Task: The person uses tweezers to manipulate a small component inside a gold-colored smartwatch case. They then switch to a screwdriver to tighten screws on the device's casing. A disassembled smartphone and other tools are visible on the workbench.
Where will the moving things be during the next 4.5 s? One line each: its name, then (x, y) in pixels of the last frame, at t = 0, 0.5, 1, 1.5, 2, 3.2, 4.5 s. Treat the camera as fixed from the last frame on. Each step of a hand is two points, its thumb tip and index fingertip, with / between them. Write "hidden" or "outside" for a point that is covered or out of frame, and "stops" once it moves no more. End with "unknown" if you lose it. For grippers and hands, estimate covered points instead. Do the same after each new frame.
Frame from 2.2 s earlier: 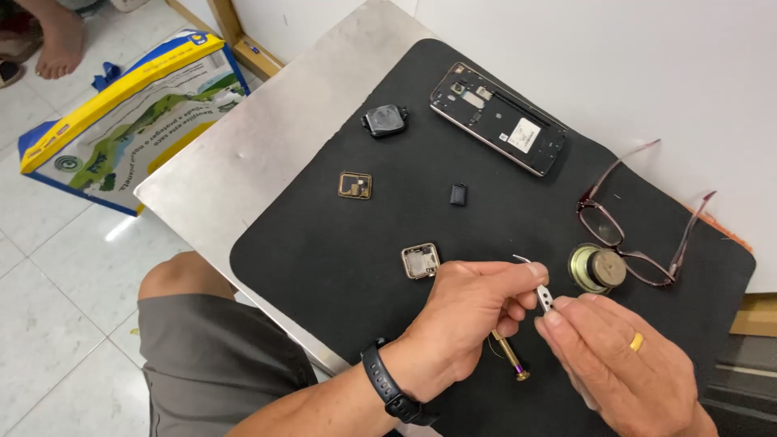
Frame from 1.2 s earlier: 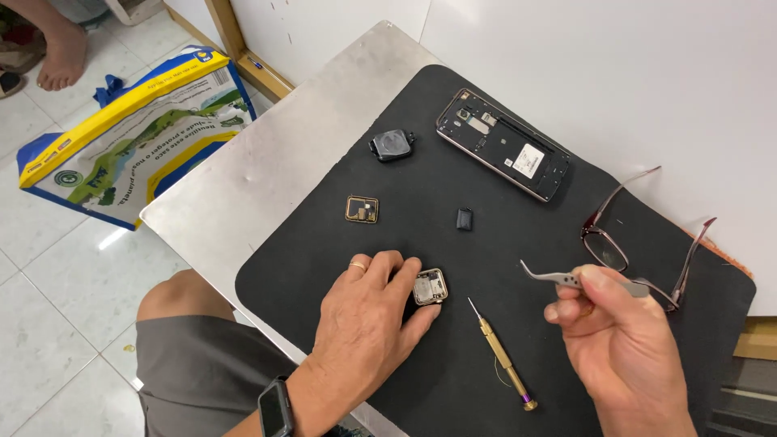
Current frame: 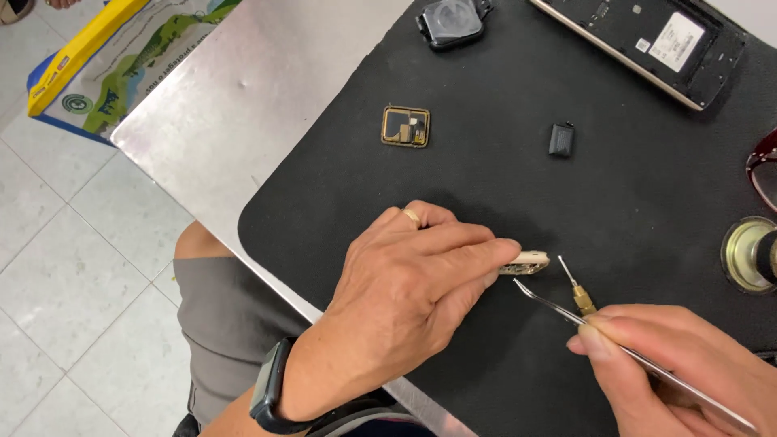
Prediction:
curved silver tweezers: (637, 357) (701, 359) (772, 339) outside outside (741, 319) (689, 276)
gold smartwatch case: (522, 262) (522, 269) (519, 261) (524, 254) (528, 259) (556, 220) (553, 214)
left hand: (496, 266)/(515, 247) (507, 269)/(504, 262) (501, 242)/(508, 265) (494, 231)/(499, 266) (522, 267)/(527, 264) (535, 230)/(584, 180) (543, 236)/(584, 198)
right hand: (596, 322)/(577, 327) (705, 357)/(653, 363) outside/(710, 361) outside/(733, 353) outside/(754, 356) (705, 291)/(678, 310) (656, 245)/(633, 274)

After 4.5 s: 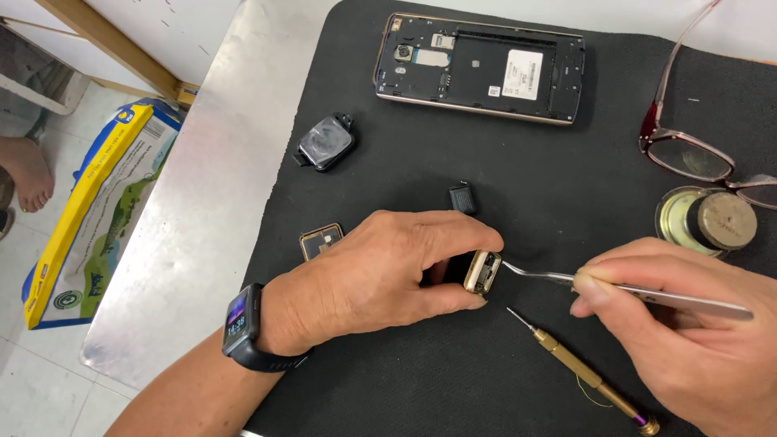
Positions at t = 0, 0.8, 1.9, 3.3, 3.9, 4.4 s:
curved silver tweezers: (625, 291) (622, 296) (600, 334) (636, 282) (615, 321) (610, 320)
right hand: (583, 271)/(578, 303) (575, 276)/(569, 303) (559, 307)/(563, 309) (595, 273)/(586, 306) (574, 307)/(568, 301) (566, 301)/(563, 302)

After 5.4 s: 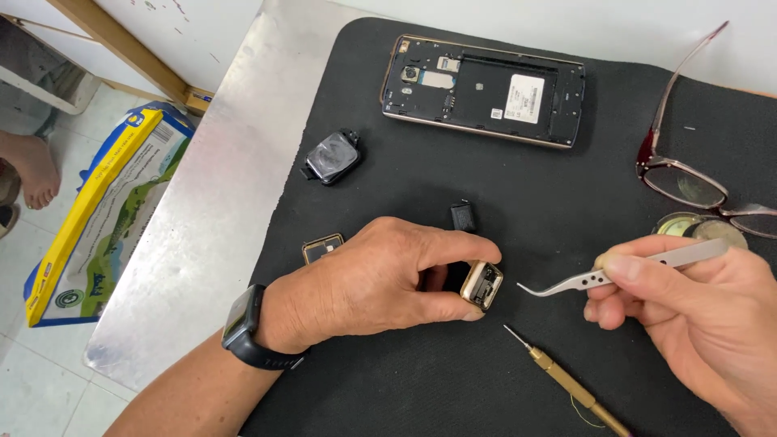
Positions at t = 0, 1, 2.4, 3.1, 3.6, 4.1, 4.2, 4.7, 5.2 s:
curved silver tweezers: (625, 272) (628, 273) (636, 293) (650, 290) (655, 284) (655, 275) (655, 276) (666, 280) (665, 294)
right hand: (615, 260)/(595, 270) (619, 269)/(603, 269) (605, 269)/(609, 281) (619, 274)/(610, 287) (623, 266)/(610, 276) (626, 257)/(608, 268) (624, 256)/(607, 269) (634, 262)/(613, 275) (628, 275)/(616, 292)

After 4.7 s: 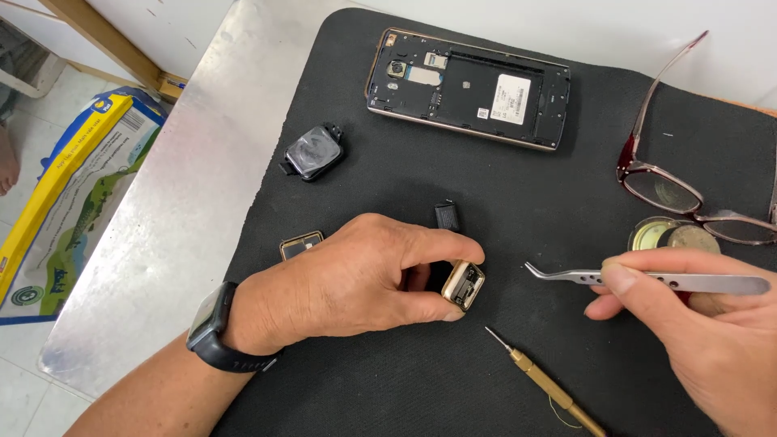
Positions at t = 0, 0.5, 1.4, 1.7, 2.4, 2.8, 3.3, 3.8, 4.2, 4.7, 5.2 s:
curved silver tweezers: (646, 280) (646, 294) (580, 338) (646, 282) (653, 274) (621, 330) (590, 322) (586, 321) (580, 321) stops
right hand: (616, 263)/(595, 275) (611, 276)/(598, 292) (563, 336)/(565, 322) (645, 276)/(637, 263) (647, 262)/(623, 264) (587, 311)/(572, 320) (562, 304)/(549, 317) (559, 303)/(545, 311) (554, 302)/(542, 308) (554, 296)/(543, 312) (546, 305)/(543, 310)

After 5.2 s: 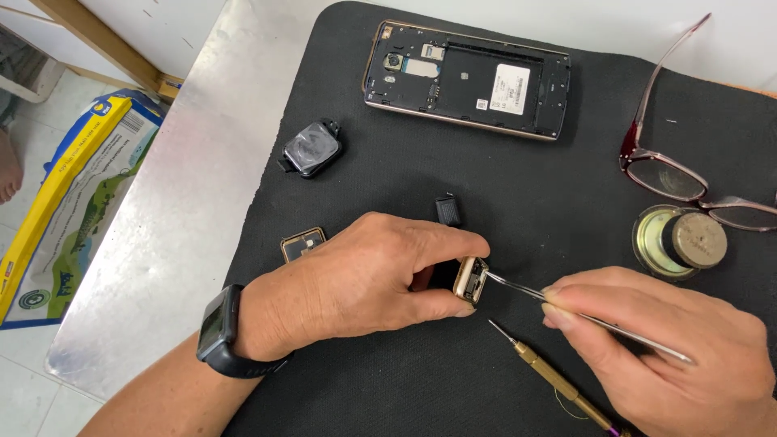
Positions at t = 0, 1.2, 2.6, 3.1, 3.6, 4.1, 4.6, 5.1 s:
curved silver tweezers: (588, 318) (587, 327) (659, 251) (490, 261) (343, 240) stops
gold smartwatch case: (471, 280) (471, 278) (474, 298) (507, 378) (470, 402) (469, 361) (485, 306) (488, 304)
gold precision screwdriver: (559, 382) (559, 382) (559, 382) (559, 382) (559, 382) (567, 388) (661, 404) (742, 364)
left hand: (464, 308)/(486, 260) (465, 309)/(488, 259) (470, 330)/(488, 271) (495, 417)/(505, 372) (466, 419)/(473, 375) (466, 381)/(471, 324) (476, 343)/(492, 299) (470, 332)/(498, 306)
right hand: (553, 298)/(550, 303) (549, 314)/(549, 305) (648, 235)/(633, 229) (469, 275)/(468, 266) (522, 365)/(516, 298) outside/(603, 434) (668, 423)/(665, 429) (708, 355)/(679, 336)

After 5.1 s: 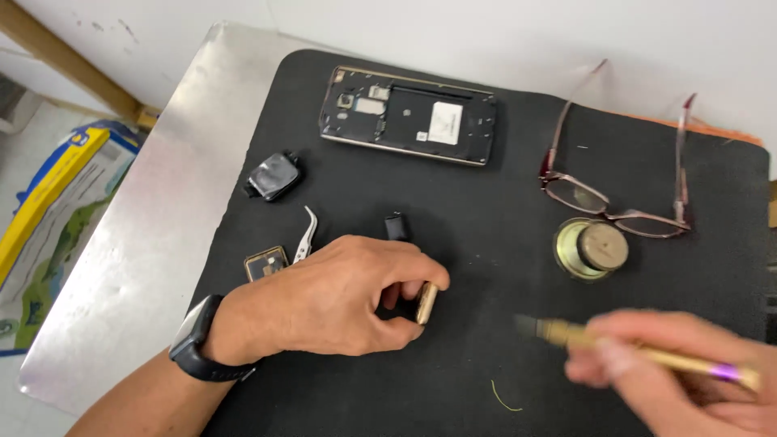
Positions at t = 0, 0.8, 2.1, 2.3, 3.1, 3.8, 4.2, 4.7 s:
gold smartwatch case: (426, 302) (414, 304) (420, 301) (416, 300) (401, 314) (425, 317) stops
gold precision screwdriver: (643, 352) (508, 363) (546, 325) (571, 301) (575, 298) (559, 297) (562, 299) (565, 300)
left hand: (412, 327)/(436, 304) (414, 330)/(423, 321) (413, 331)/(436, 314) (413, 329)/(443, 303) (402, 325)/(422, 315) (459, 312)/(449, 286) (458, 303)/(464, 296) (454, 284)/(469, 281)
right hand: (608, 342)/(587, 328) (484, 365)/(488, 337) (513, 306)/(507, 294) (556, 290)/(545, 276) (572, 288)/(548, 285) (558, 300)/(537, 279) stops

